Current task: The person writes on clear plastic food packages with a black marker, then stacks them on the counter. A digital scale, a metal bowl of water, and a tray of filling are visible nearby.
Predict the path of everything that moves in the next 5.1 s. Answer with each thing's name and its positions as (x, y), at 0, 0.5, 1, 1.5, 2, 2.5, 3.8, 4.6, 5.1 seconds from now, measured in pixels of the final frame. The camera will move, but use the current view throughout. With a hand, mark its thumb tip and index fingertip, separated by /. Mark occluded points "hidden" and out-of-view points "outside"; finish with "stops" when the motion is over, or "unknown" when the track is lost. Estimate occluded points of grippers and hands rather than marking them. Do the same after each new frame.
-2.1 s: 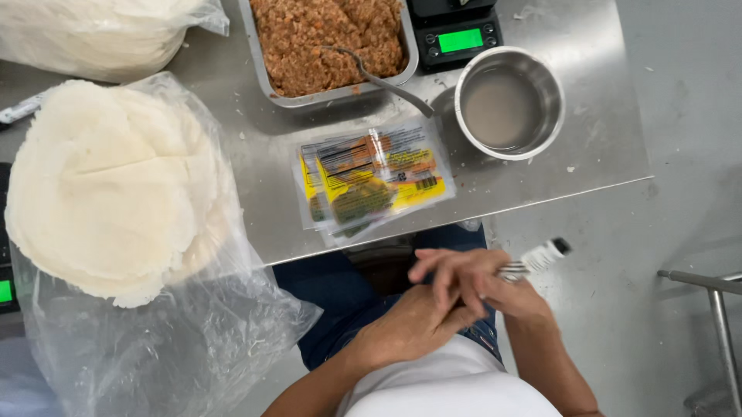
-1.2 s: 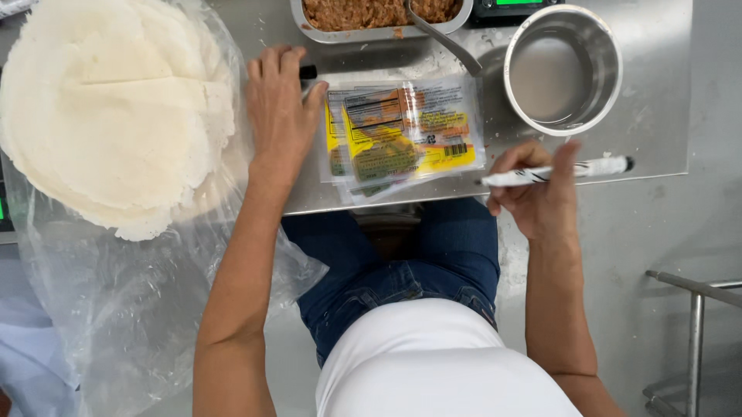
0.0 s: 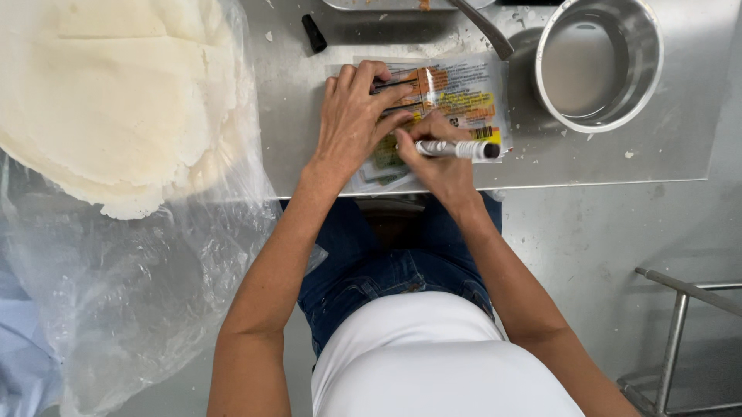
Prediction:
white marker with black end: (454, 149) (460, 145) (457, 153) (531, 138) (509, 153) (511, 153) outside outside (577, 168)
clear package with yellow label: (431, 122) (431, 122) (431, 122) (431, 122) (431, 122) (431, 122) (478, 149) (669, 125) (653, 127)
left hand: (409, 114)/(406, 88) (407, 112)/(404, 88) (411, 114)/(406, 88) (411, 110)/(408, 85) (436, 133)/(439, 104) (438, 130)/(439, 106) (491, 150)/(481, 148) (668, 160)/(680, 141) (440, 125)/(437, 107)
right hand: (398, 134)/(409, 144) (403, 134)/(415, 146) (399, 143)/(412, 158) (483, 114)/(492, 139) (457, 127)/(467, 148) (454, 128)/(465, 143) outside/(737, 243) outside (522, 142)/(529, 149)

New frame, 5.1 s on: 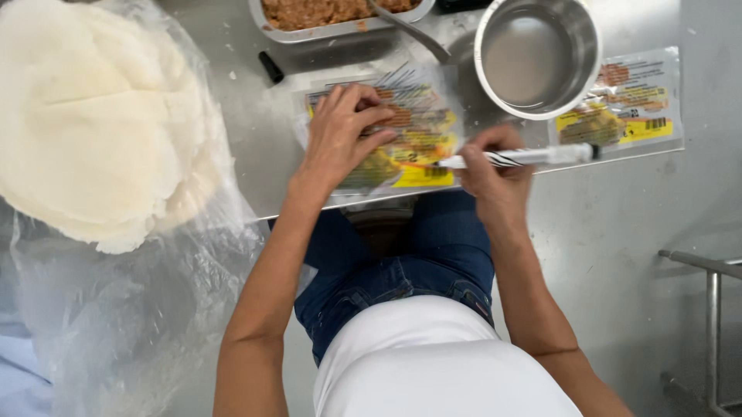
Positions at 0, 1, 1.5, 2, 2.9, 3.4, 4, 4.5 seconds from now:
white marker with black end: (519, 158) (419, 155) (411, 165) (395, 179) (471, 160) (467, 162) (473, 164) (544, 189)
clear package with yellow label: (392, 145) (392, 145) (392, 145) (392, 145) (392, 145) (392, 145) (392, 145) (375, 108)
left hand: (395, 135)/(389, 119) (377, 135)/(367, 114) (378, 132)/(368, 111) (378, 134)/(366, 113) (401, 148)/(396, 126) (399, 147)/(396, 125) (400, 146)/(395, 125) (351, 117)/(353, 111)
right hand: (465, 141)/(474, 146) (373, 148)/(385, 160) (363, 159)/(377, 168) (346, 175)/(359, 184) (422, 146)/(434, 160) (418, 146)/(432, 158) (427, 146)/(439, 160) (489, 163)/(499, 174)

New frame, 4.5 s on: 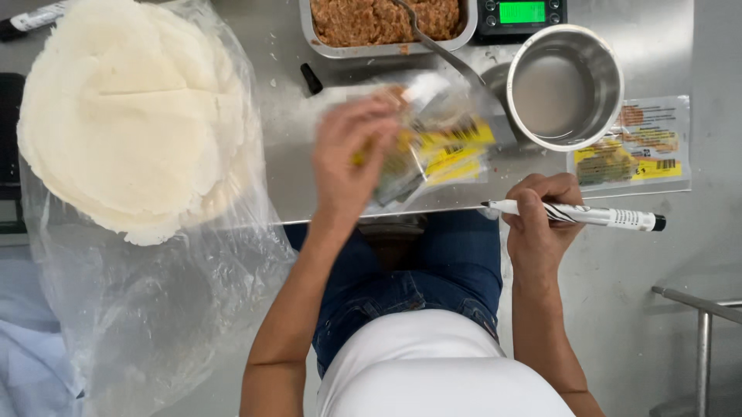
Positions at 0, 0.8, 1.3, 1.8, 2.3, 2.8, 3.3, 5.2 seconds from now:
white marker with black end: (575, 214) (466, 161) (435, 161) (434, 164) (427, 176) (505, 157) (489, 164) (511, 201)
clear package with yellow label: (420, 125) (270, 64) (270, 64) (270, 64) (270, 64) (270, 64) (270, 64) hidden
left hand: (395, 132)/(398, 126) (390, 149)/(384, 136) (391, 149)/(388, 133) (389, 151)/(389, 130) (393, 151)/(390, 130) (400, 145)/(395, 130) (419, 159)/(416, 147) unknown
right hand: (522, 186)/(530, 198) (414, 150)/(427, 159) (388, 153)/(400, 161) (389, 159)/(402, 172) (381, 175)/(394, 185) (460, 142)/(469, 158) (440, 149)/(452, 157) (463, 178)/(474, 188)

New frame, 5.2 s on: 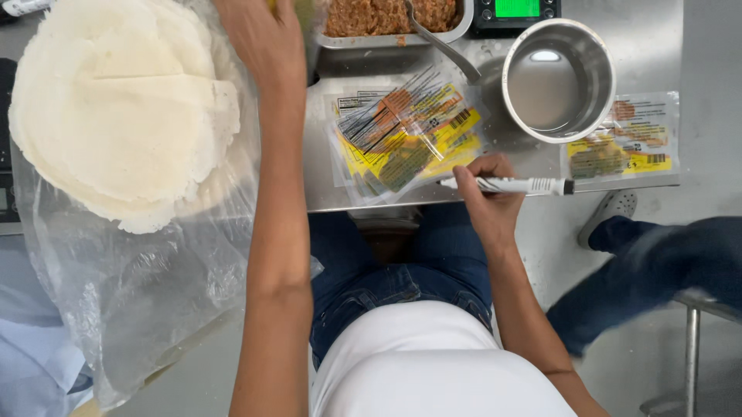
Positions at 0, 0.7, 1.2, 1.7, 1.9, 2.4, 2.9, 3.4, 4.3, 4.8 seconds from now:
white marker with black end: (506, 185) (448, 139) (432, 144) (441, 142) (438, 144) (434, 156) (468, 146) (485, 143) (489, 146) (565, 172)
right hand: (459, 163)/(470, 173) (400, 132)/(414, 140) (382, 142)/(397, 147) (396, 138)/(407, 149) (394, 141)/(405, 151) (387, 156)/(398, 162) (417, 139)/(429, 151) (435, 132)/(448, 147) (443, 130)/(454, 145) (514, 139)/(521, 155)

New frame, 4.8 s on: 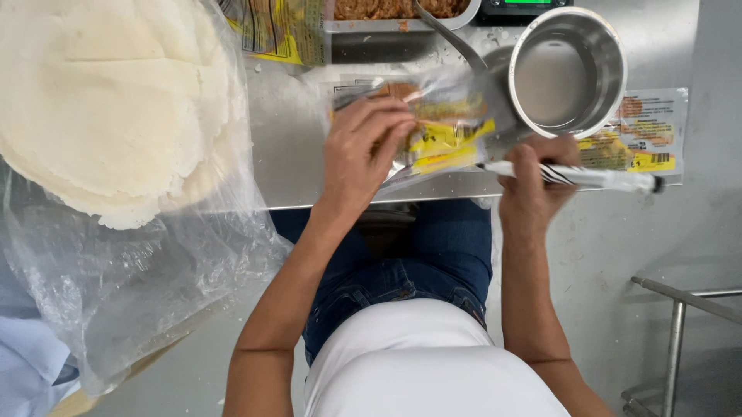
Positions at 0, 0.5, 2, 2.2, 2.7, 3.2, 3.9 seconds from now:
white marker with black end: (573, 176) (513, 163) (436, 147) (423, 159) (472, 149) (483, 144) (490, 147)
clear package with yellow label: (420, 123) (275, 20) (275, 42) stops
left hand: (406, 122)/(410, 118) outside (372, 141)/(375, 135) (372, 142)/(376, 136) (373, 139)/(373, 137) (406, 147)/(407, 138) (406, 144)/(408, 136)
right hand: (521, 139)/(527, 155) (461, 139)/(470, 152) (382, 142)/(396, 152) (370, 157)/(386, 164) (419, 137)/(430, 148) (433, 129)/(446, 139) (439, 127)/(451, 137)

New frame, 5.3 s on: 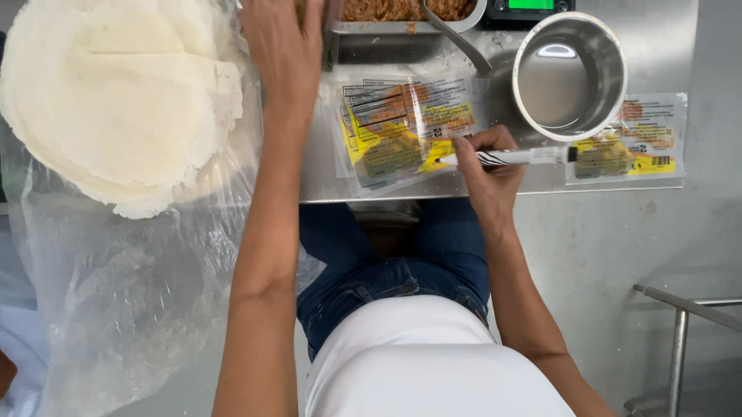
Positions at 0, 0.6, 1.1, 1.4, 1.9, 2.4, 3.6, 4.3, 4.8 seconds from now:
white marker with black end: (508, 158) (439, 138) (434, 142) (437, 152) (483, 145) (493, 143) (510, 143) (486, 150) (431, 144)
clear package with yellow label: (410, 133) (410, 133) (410, 133) (410, 133) (410, 133) (410, 133) (414, 127) (288, 23) (286, 38)
right hand: (461, 137)/(470, 152) (389, 129)/(401, 139) (387, 135)/(400, 145) (384, 146)/(398, 156) (433, 129)/(442, 142) (443, 127)/(452, 139) (466, 124)/(472, 138) (440, 137)/(449, 150) (381, 138)/(394, 149)

